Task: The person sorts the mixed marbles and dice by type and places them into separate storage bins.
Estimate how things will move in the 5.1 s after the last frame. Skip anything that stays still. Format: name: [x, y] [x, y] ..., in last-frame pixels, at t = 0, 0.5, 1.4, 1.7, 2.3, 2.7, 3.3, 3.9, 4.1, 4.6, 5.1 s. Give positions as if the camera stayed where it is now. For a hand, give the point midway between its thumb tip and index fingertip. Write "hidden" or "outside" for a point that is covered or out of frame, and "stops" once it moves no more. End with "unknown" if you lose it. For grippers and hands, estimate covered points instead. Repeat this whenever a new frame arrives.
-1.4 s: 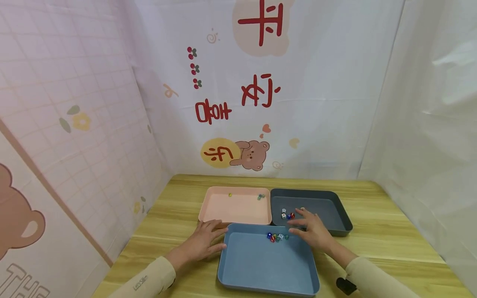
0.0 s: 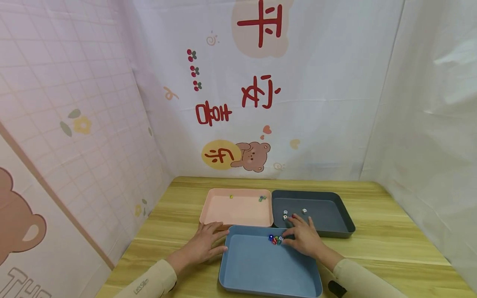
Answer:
white die: [281, 238] [279, 239] [280, 237] [282, 232] [295, 217] [312, 208] [314, 207] [300, 219] stops
right hand: [284, 242] [282, 242] [282, 240] [285, 235] [299, 220] [314, 212] [317, 210] [318, 210] [317, 211] [309, 212] [297, 218]

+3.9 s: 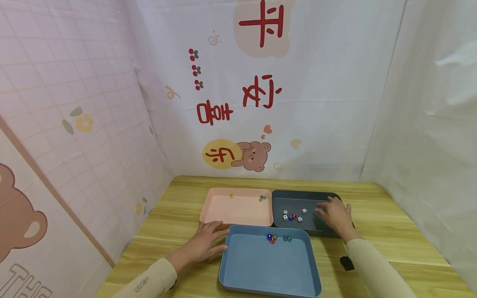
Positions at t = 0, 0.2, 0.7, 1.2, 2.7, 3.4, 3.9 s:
red die: [272, 241] [272, 241] [272, 241] [272, 241] [273, 242] [274, 243] [280, 231]
right hand: [318, 210] [317, 210] [309, 212] [297, 218] [275, 245] [275, 246] [281, 235]

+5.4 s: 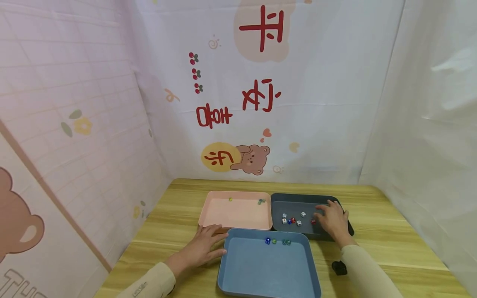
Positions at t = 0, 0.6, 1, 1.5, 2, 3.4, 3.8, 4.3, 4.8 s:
blue die: [268, 241] [268, 241] [268, 241] [268, 241] [268, 241] [267, 240] [266, 242] [269, 234] [288, 217]
right hand: [317, 213] [313, 215] [304, 218] [293, 222] [278, 230] [268, 245] [267, 246] [270, 239] [290, 221]

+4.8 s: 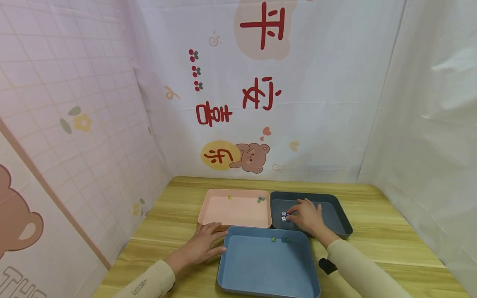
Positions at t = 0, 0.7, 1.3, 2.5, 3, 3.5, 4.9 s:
blue die: [288, 215] [319, 212] [315, 215] stops
right hand: [289, 219] [321, 214] [321, 214] [309, 230] [305, 235] [303, 238] unknown

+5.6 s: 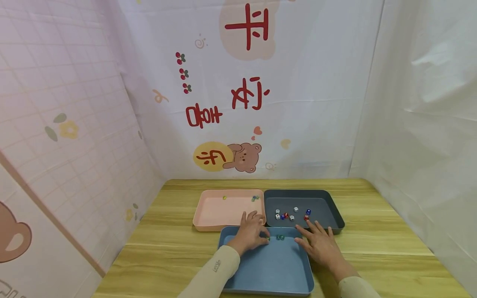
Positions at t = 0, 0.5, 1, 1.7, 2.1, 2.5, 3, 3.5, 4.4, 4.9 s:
yellow-green marble: [268, 238] [269, 229] [253, 201] [233, 196] [244, 196] stops
left hand: [270, 242] [270, 234] [254, 204] [233, 198] [231, 195] [235, 190] [249, 190] [264, 199] [281, 230] [280, 238]

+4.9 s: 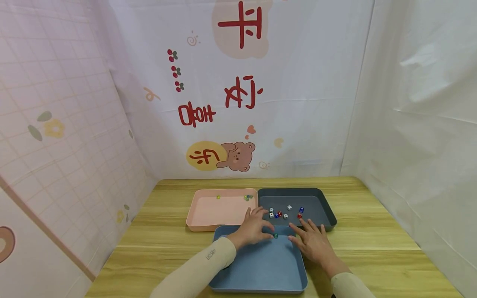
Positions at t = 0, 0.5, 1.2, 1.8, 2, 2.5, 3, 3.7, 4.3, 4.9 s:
green glass marble: [272, 234] [272, 236] [272, 234] [267, 219] [262, 210] [247, 197] [233, 194] [226, 195] [224, 198] hidden
left hand: [274, 236] [273, 240] [273, 237] [268, 222] [263, 213] [247, 199] [235, 195] [227, 197] [224, 199] [228, 196]

